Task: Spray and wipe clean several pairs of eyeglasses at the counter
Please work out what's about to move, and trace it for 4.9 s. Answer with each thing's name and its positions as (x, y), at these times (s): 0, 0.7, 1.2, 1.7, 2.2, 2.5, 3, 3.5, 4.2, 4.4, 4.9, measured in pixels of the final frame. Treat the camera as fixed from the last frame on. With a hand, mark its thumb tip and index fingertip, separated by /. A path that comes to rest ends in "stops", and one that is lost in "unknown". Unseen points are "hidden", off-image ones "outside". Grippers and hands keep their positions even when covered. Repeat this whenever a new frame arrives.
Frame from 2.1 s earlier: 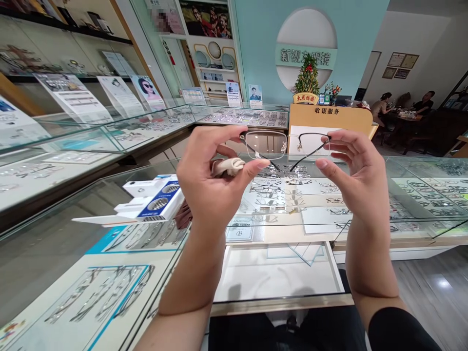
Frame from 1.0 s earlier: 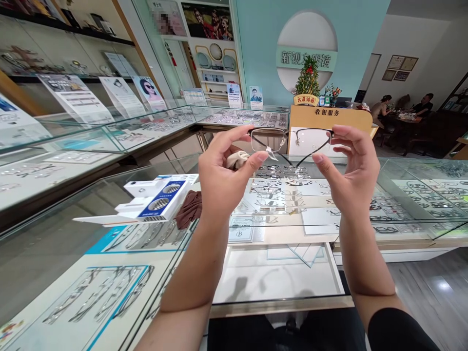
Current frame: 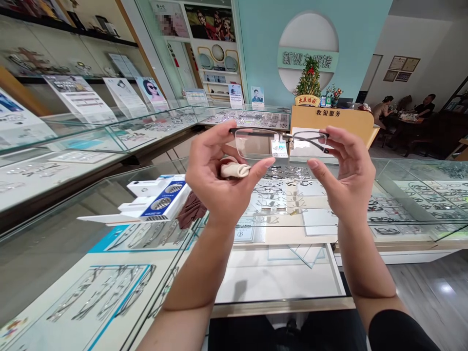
dark-framed eyeglasses with tag: (285, 143) (292, 149) hidden hidden (299, 185) (297, 186) stops
beige cleaning cloth: (234, 170) (243, 165) (272, 202) (266, 218) (256, 222) (255, 223) (255, 223) (255, 223) (255, 223) (255, 224) (265, 226)
left hand: (270, 154)/(232, 124) (279, 161)/(247, 125) (289, 167)/(294, 164) (289, 181)/(288, 185) (278, 196)/(268, 200) (277, 197)/(268, 201) (276, 197)/(268, 200) (275, 198)/(267, 201) (276, 197)/(267, 201) (275, 197)/(267, 200) (277, 193)/(277, 199)
right hand: (307, 161)/(323, 126) (341, 143)/(314, 130) (295, 180)/(290, 151) (295, 166)/(299, 161) (301, 190)/(302, 190) (299, 194)/(299, 193) (300, 193)/(299, 192) (300, 194)/(299, 192) (300, 186)/(296, 191) (302, 179)/(297, 181) (284, 197)/(271, 189)

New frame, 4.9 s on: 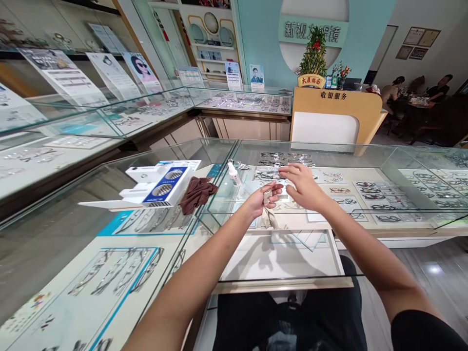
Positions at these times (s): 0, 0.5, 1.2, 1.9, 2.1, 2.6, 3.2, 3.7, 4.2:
thin metal eyeglasses with black arms: hidden (277, 193) (287, 192) (297, 190) (298, 187) (302, 182) (308, 177) (328, 171) (319, 177)
beige cleaning cloth: (268, 213) (272, 217) (275, 208) (264, 184) (267, 187) (285, 201) (286, 200) (264, 194) (250, 193)
left hand: (280, 180)/(279, 187) (285, 187)/(279, 191) (289, 192)/(283, 194) (263, 177)/(265, 180) (268, 180)/(269, 181) (287, 197)/(286, 198) (287, 199)/(290, 195) (272, 190)/(269, 181) (241, 176)/(232, 170)
right hand: (287, 184)/(274, 176) (288, 197)/(275, 189) (290, 190)/(291, 193) (300, 186)/(303, 191) (303, 180)/(305, 187) (309, 176)/(308, 182) (314, 174)/(313, 177) (329, 168)/(327, 172) (315, 178)/(315, 181)

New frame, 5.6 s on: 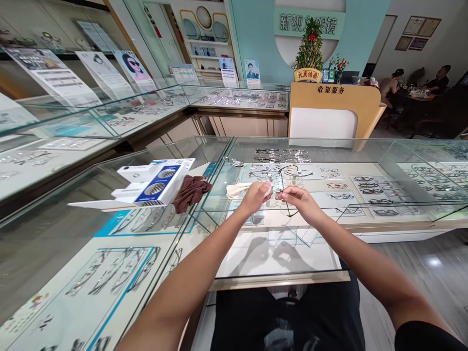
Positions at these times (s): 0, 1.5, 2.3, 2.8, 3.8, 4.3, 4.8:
thin metal eyeglasses with black arms: (285, 189) (299, 179) (299, 179) (300, 178) (301, 176) (297, 178) (295, 179)
beige cleaning cloth: (237, 190) (237, 190) (253, 189) (258, 178) (295, 191) (293, 201) (288, 203)
small white spray bottle: (267, 190) (220, 170) stops
left hand: (272, 179)/(266, 199) (228, 175)/(223, 170) (257, 187)/(258, 187) (253, 172)/(251, 176) (285, 191)/(285, 198) (295, 198)/(289, 196) (295, 193)/(291, 194)
right hand: (279, 194)/(282, 198) (295, 180)/(296, 184) (296, 179)/(297, 185) (296, 179)/(296, 184) (298, 178)/(296, 181) (294, 182)/(294, 186) (292, 184)/(288, 187)

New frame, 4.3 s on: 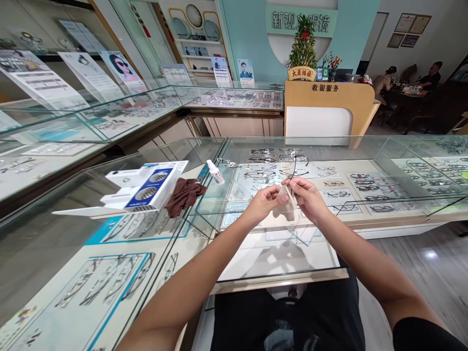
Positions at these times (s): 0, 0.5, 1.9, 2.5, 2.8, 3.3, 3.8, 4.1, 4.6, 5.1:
thin metal eyeglasses with black arms: (292, 177) (290, 179) (292, 179) (290, 180) (292, 179) (289, 180) (283, 184) (281, 189) (278, 192) (282, 194)
beige cleaning cloth: (286, 202) (282, 204) (281, 201) (280, 200) (283, 204) (280, 203) (268, 195) stops
left hand: (291, 198)/(286, 196) (291, 193)/(287, 194) (287, 193)/(291, 197) (288, 192)/(285, 199) (286, 190)/(286, 199) (286, 190)/(283, 200) (266, 175)/(276, 182) (269, 178)/(276, 187) (283, 188)/(273, 191) (276, 188)/(277, 186)
right hand: (289, 182)/(289, 186) (287, 184)/(283, 187) (289, 181)/(286, 185) (285, 185)/(279, 188) (288, 181)/(286, 184) (287, 185)/(283, 188) (283, 188)/(281, 194) (278, 195)/(280, 201) (273, 202)/(276, 205) (280, 197)/(284, 202)

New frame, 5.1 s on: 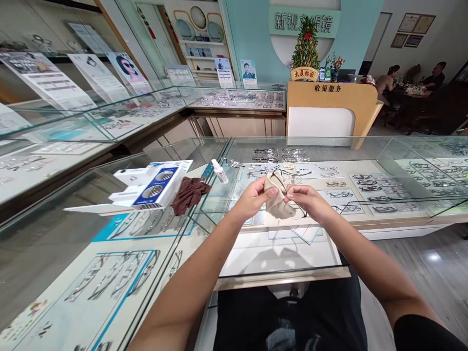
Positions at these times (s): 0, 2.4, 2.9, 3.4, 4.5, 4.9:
thin metal eyeglasses with black arms: (285, 193) (286, 126) (282, 146) (288, 156) (283, 131) (285, 129)
beige cleaning cloth: (276, 195) (237, 195) stops
right hand: (284, 196)/(287, 201) (290, 134)/(297, 141) (302, 146)/(307, 159) (304, 158)/(309, 176) (313, 140)/(324, 120) (312, 141)/(320, 120)

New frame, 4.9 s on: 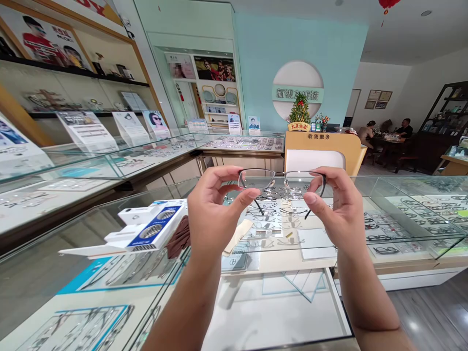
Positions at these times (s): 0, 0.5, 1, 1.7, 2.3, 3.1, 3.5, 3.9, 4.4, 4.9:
thin metal eyeglasses with black arms: (282, 181) (280, 179) (281, 174) (276, 176) (275, 176) (283, 171) (280, 173) (277, 173) (278, 170) (280, 168)
left hand: (259, 185)/(241, 171) (258, 185)/(242, 170) (269, 181)/(249, 169) (278, 184)/(255, 170) (276, 185)/(253, 168) (264, 177)/(253, 164) (268, 179)/(250, 167) (278, 184)/(252, 168) (270, 180)/(248, 159) (270, 178)/(252, 157)
right hand: (302, 191)/(308, 175) (306, 190)/(307, 175) (304, 181)/(306, 169) (300, 182)/(302, 174) (299, 182)/(299, 174) (299, 176)/(302, 159) (303, 176)/(302, 162) (302, 179)/(299, 166) (301, 175)/(302, 158) (297, 182)/(302, 153)

